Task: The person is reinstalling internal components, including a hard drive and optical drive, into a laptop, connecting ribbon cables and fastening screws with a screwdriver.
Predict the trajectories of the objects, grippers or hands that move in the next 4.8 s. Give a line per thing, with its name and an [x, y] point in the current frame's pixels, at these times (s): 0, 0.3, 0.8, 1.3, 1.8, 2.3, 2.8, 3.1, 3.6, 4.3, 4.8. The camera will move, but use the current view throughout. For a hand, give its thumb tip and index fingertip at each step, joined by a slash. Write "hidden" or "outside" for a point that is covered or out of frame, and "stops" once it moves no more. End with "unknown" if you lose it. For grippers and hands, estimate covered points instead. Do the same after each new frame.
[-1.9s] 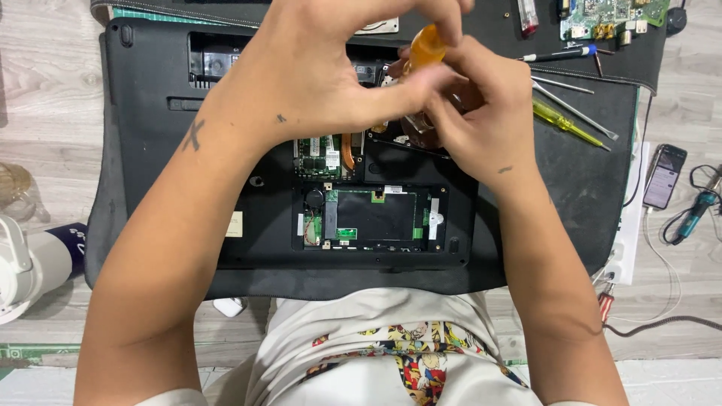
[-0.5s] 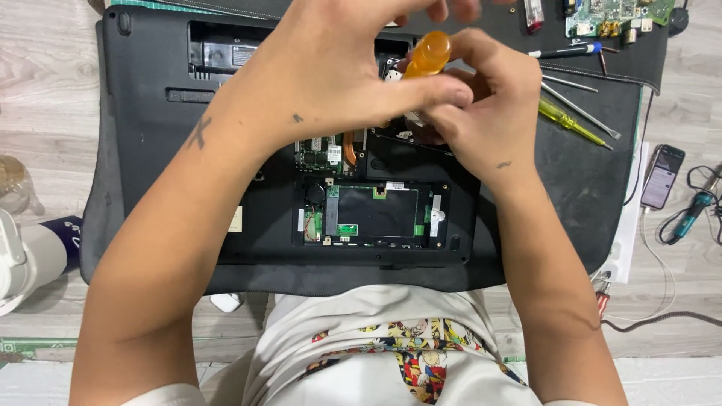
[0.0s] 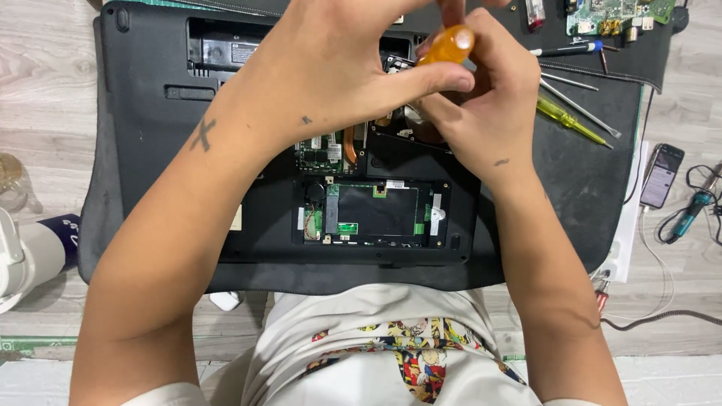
orange-handled screwdriver: [444, 50] [431, 50] [444, 55] [454, 46] [456, 48] [464, 46] [469, 46] [453, 54] [434, 73] [415, 67] [436, 67]
right hand: [411, 68]/[427, 56] [437, 77]/[420, 53] [425, 77]/[408, 57] [425, 73]/[419, 41] [414, 64]/[467, 4] [417, 66]/[483, 7] [433, 56]/[493, 3] [412, 70]/[472, 10] [439, 76]/[437, 29] [379, 84]/[386, 39] [429, 74]/[432, 33]

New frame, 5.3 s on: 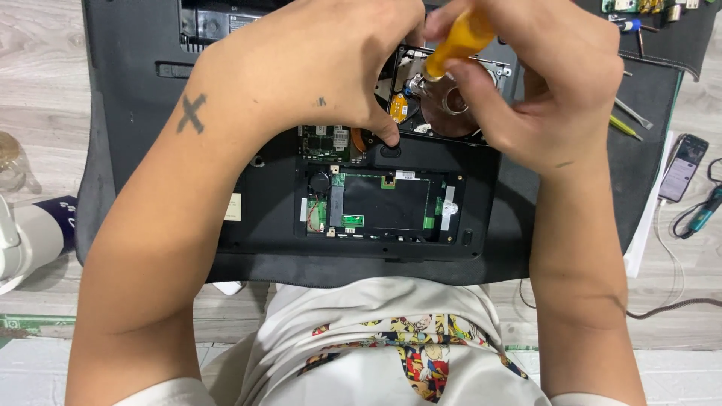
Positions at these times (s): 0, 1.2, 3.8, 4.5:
orange-handled screwdriver: [458, 44] [492, 33] hidden [500, 20]
left hand: [385, 145]/[396, 45] [384, 145]/[400, 46] [394, 64]/[389, 63] [386, 98]/[382, 67]
right hand: [448, 52]/[453, 9] [467, 39]/[495, 18] unknown

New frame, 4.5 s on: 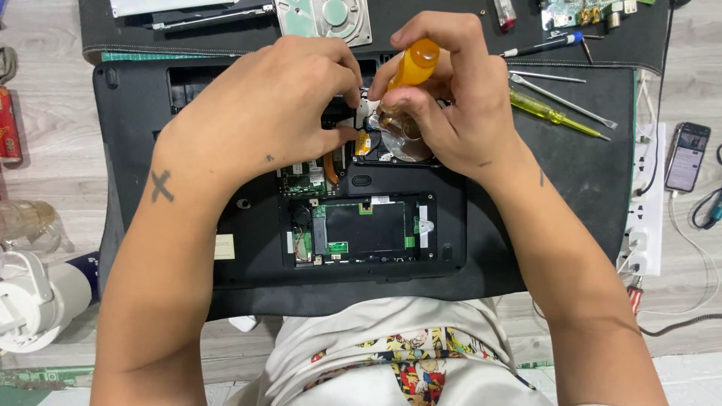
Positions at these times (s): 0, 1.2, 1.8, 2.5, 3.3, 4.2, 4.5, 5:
orange-handled screwdriver: [412, 68] [395, 77] [395, 79] [386, 80] [424, 82] [482, 83] [532, 84] [543, 98]
open hard drive with exposed platter: [396, 131] [397, 131] [397, 131] [392, 128] [392, 133] [412, 120] [456, 78] [426, 64]
left hand: [348, 136]/[340, 111] [355, 135]/[344, 107] [353, 134]/[343, 108] [353, 115]/[381, 71] [404, 126]/[382, 77] [350, 143]/[375, 80] [368, 74]/[385, 3] outside
right hand: [389, 93]/[407, 46] [375, 104]/[382, 31] [375, 104]/[381, 33] [393, 102]/[382, 35] [384, 94]/[399, 35] [429, 117]/[433, 67] [462, 81]/[469, 58] [467, 69]/[464, 69]

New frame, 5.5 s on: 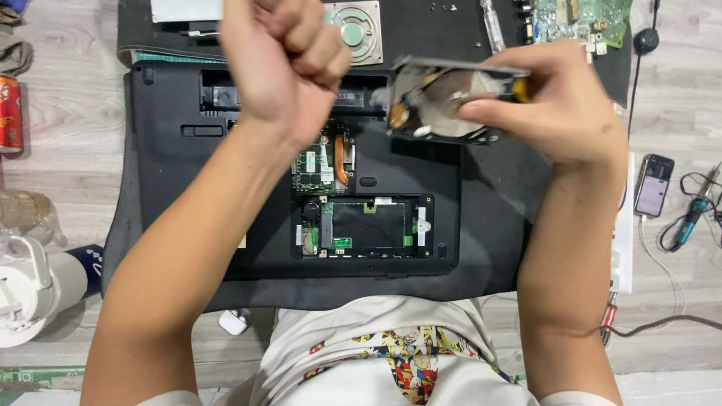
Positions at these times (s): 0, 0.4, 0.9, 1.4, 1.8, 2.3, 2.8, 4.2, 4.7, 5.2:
orange-handled screwdriver: [520, 88] [485, 111] [499, 97] [470, 123] [449, 132] [524, 142] [547, 166] [535, 171] [533, 170] [531, 165]
open hard drive with exposed platter: [447, 103] [417, 142] [424, 151] stops
tiny metal screw: hidden hidden hidden [390, 98] [417, 109] [453, 124] [465, 148] [471, 160] [474, 163] [472, 156]
left hand: outside/[276, 38] outside/[304, 41] [348, 17]/[401, 43] [363, 18]/[426, 18] [376, 36]/[440, 25] [444, 119]/[447, 112] [464, 146]/[459, 145] [466, 162]/[463, 154] [471, 167]/[465, 160] [469, 157]/[461, 153]
right hand: [460, 112]/[471, 93] [436, 134]/[450, 125] [443, 79]/[447, 78] [428, 101]/[425, 100] [408, 105]/[404, 104] [456, 126]/[485, 121] [464, 149]/[521, 152] [470, 158]/[487, 153] [474, 164]/[486, 152] [469, 148]/[483, 143]

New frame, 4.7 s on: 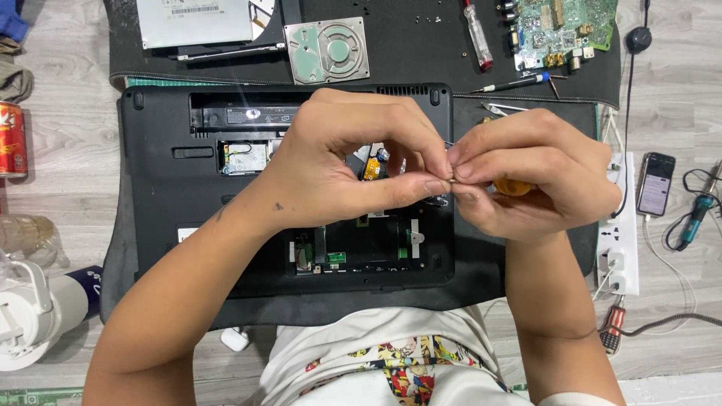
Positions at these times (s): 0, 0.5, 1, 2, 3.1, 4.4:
orange-handled screwdriver: [512, 185] [510, 180] [493, 145] [450, 133] [416, 149] [411, 120]
left hand: [448, 184]/[441, 177] [446, 174]/[437, 171] [400, 131]/[399, 125] [386, 146]/[381, 127] [368, 153]/[380, 130] [389, 175]/[380, 131]
right hand: [453, 180]/[465, 167] [448, 164]/[462, 158] [439, 125]/[453, 129] [428, 128]/[422, 125] [398, 153]/[393, 150] [396, 122]/[402, 101]

